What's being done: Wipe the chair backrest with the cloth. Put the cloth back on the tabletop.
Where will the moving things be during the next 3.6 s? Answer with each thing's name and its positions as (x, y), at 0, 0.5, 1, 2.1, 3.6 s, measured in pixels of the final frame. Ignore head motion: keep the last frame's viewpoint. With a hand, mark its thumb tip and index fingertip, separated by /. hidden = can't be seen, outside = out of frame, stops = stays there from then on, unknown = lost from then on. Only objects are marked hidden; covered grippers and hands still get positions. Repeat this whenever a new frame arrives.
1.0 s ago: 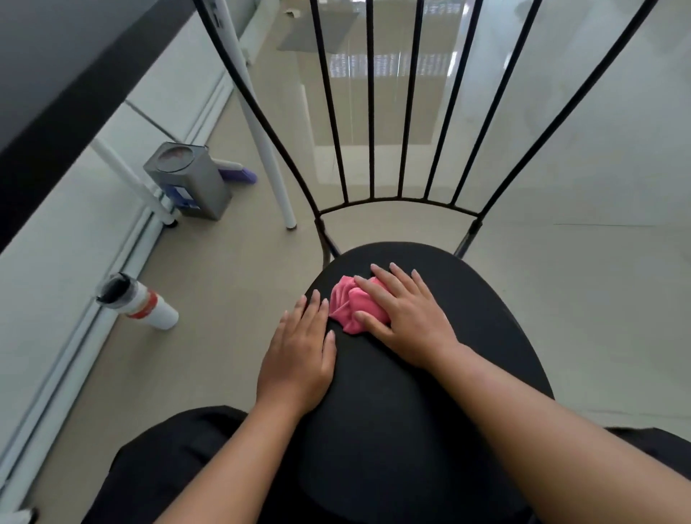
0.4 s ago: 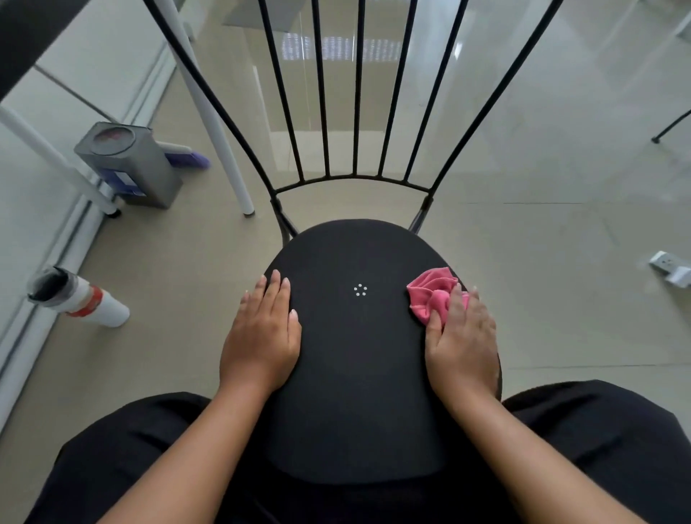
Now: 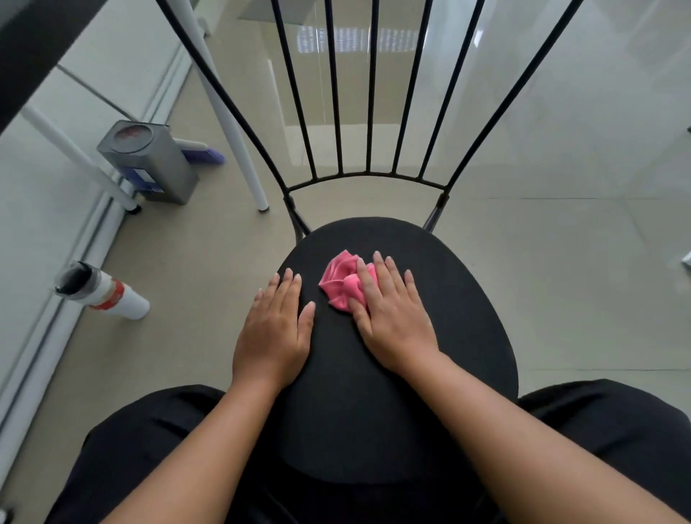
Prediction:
pink cloth: (348, 281) (371, 333) (387, 256) (393, 329) outside
left hand: (310, 306)/(296, 274) (313, 322)/(310, 288) (315, 322)/(313, 292) (371, 292)/(356, 264) outside
right hand: (353, 296)/(362, 257) (377, 347)/(382, 343) (368, 280)/(375, 242) (432, 292)/(440, 292) outside

